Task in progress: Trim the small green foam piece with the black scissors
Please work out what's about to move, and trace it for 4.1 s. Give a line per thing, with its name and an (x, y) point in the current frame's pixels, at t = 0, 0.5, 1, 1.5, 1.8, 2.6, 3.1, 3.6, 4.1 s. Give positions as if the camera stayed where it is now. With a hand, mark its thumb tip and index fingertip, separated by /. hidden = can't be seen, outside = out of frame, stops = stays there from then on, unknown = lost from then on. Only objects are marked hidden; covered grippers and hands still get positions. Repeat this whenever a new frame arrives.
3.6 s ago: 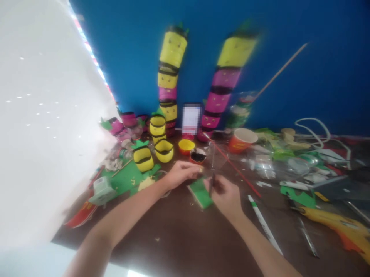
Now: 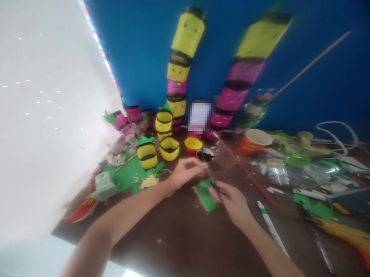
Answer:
right hand: (209, 189)/(212, 195) (208, 190)/(215, 199) (209, 189)/(218, 200) (209, 188)/(219, 201) (209, 188)/(218, 200) (209, 189)/(219, 202) stops

